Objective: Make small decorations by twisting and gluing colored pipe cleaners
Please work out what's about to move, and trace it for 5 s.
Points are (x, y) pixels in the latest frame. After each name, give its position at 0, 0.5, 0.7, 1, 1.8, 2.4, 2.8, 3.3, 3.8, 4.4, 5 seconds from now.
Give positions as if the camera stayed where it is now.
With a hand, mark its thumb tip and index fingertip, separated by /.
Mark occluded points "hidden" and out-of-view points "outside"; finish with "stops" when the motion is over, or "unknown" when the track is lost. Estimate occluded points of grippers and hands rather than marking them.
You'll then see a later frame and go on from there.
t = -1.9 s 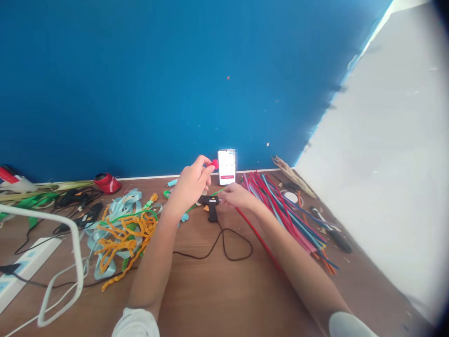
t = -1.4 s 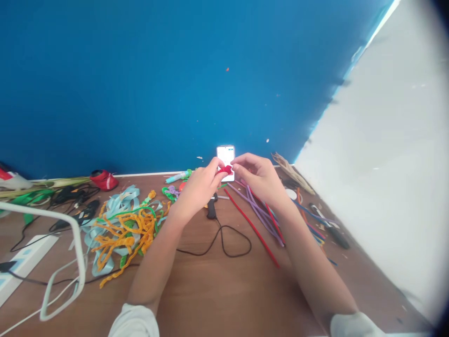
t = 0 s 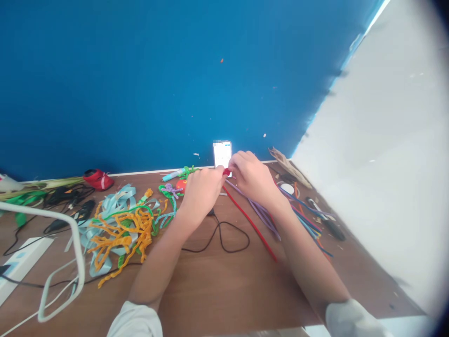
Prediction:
red twisted pipe cleaner decoration: (227, 172) (226, 172) (220, 163) (224, 157) (227, 157) stops
left hand: (227, 175)/(221, 178) (225, 174)/(220, 179) (221, 168)/(217, 172) (226, 162)/(224, 162) (233, 160)/(226, 157) (228, 161)/(228, 154) (229, 162)/(228, 153) (228, 163)/(228, 154) (229, 165)/(230, 159) (228, 166)/(227, 158) (229, 164)/(227, 156)
right hand: (235, 167)/(232, 173) (232, 170)/(232, 176) (235, 171)/(234, 177) (233, 165)/(228, 167) (230, 159)/(227, 161) stops

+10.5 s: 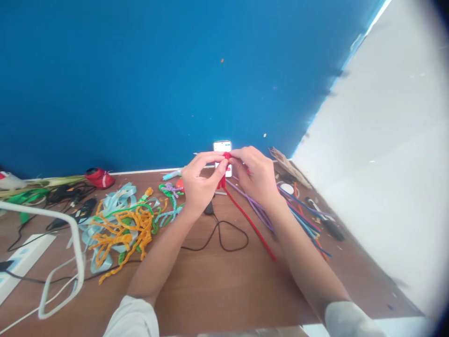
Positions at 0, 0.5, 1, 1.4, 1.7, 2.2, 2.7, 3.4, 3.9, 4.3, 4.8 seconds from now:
left hand: (225, 162)/(226, 160) (228, 162)/(215, 152) (222, 156)/(210, 152) (220, 155)/(211, 153) (217, 153)/(208, 151) (216, 153)/(209, 152) (218, 154)/(210, 148) (226, 158)/(216, 151) (222, 156)/(213, 153) (215, 151)/(215, 156) (220, 158)/(217, 160)
right hand: (233, 159)/(225, 159) (233, 161)/(223, 158) (230, 164)/(221, 157) (219, 165)/(219, 168) (217, 171)/(217, 167) (219, 173)/(221, 179) (222, 162)/(220, 167) (221, 166)/(224, 168) (218, 166)/(218, 167) (221, 164)/(219, 170) (223, 168)/(221, 169)

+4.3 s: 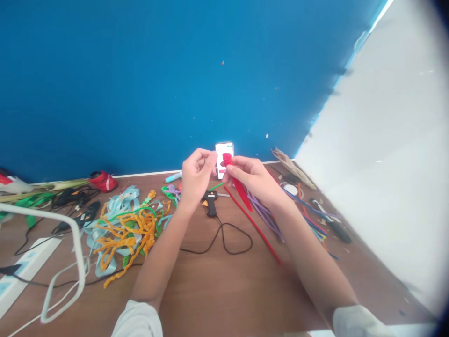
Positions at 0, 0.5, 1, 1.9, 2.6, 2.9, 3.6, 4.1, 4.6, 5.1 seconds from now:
red twisted pipe cleaner decoration: (228, 163) (226, 165) (223, 165) (221, 172) (220, 174) (220, 173) (219, 155) (224, 154) (221, 156) (221, 160)
left hand: (218, 153)/(217, 158) (223, 160)/(219, 162) (225, 167)/(219, 176) (217, 156)/(213, 173) (210, 156)/(211, 177) (210, 157)/(212, 177) (230, 162)/(225, 161) (230, 162)/(229, 166) (228, 166)/(229, 162) (231, 170)/(227, 175)
right hand: (224, 167)/(222, 172) (226, 170)/(223, 171) (232, 164)/(232, 173) (220, 173)/(223, 180) (221, 174)/(225, 182) (221, 174)/(225, 183) (229, 165)/(230, 172) (229, 163)/(234, 172) (230, 168)/(227, 170) (231, 174)/(234, 180)

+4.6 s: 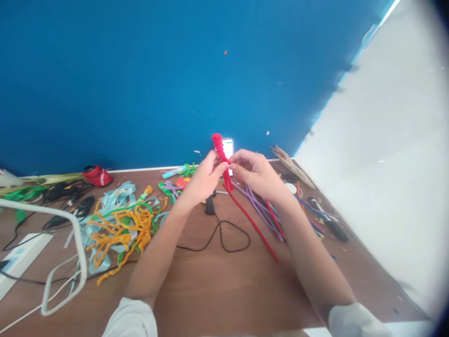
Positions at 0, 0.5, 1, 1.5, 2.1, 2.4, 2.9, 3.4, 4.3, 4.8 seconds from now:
red twisted pipe cleaner decoration: (221, 153) (221, 156) (218, 161) (219, 168) (219, 164) (219, 163) (217, 164) (217, 163) (219, 168) (221, 172)
left hand: (229, 163)/(229, 159) (231, 167)/(227, 172) (224, 172)/(220, 176) (220, 173)/(221, 148) (231, 170)/(226, 163) (232, 169)/(225, 167) (229, 168)/(224, 170) (226, 166)/(225, 169) (224, 172)/(225, 172) (223, 176)/(222, 178)
right hand: (231, 166)/(228, 168) (230, 172)/(234, 178) (233, 169)/(232, 172) unknown

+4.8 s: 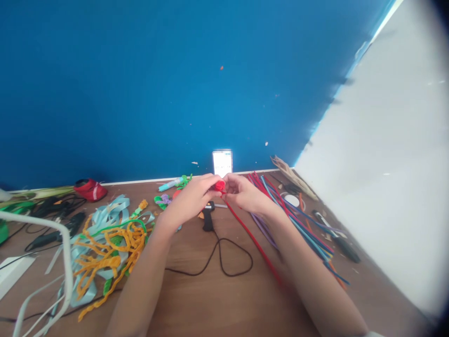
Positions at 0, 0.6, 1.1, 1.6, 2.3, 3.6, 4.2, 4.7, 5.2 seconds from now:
red twisted pipe cleaner decoration: (220, 187) (222, 190) (219, 195) (223, 197) (219, 191) (221, 181) stops
left hand: (222, 191)/(221, 194) (222, 194)/(225, 197) (213, 192)/(224, 200) (218, 193)/(226, 194) (217, 192)/(228, 186) (225, 187)/(223, 180) (231, 185)/(227, 176) (233, 189)/(223, 183) (234, 186)/(222, 181)
right hand: (222, 198)/(223, 190) (217, 204)/(216, 201) (224, 191)/(224, 196) (221, 203)/(213, 191) (220, 190)/(220, 190) (223, 188)/(227, 194) (226, 187)/(226, 191) (226, 191)/(237, 199) (226, 193)/(226, 199)

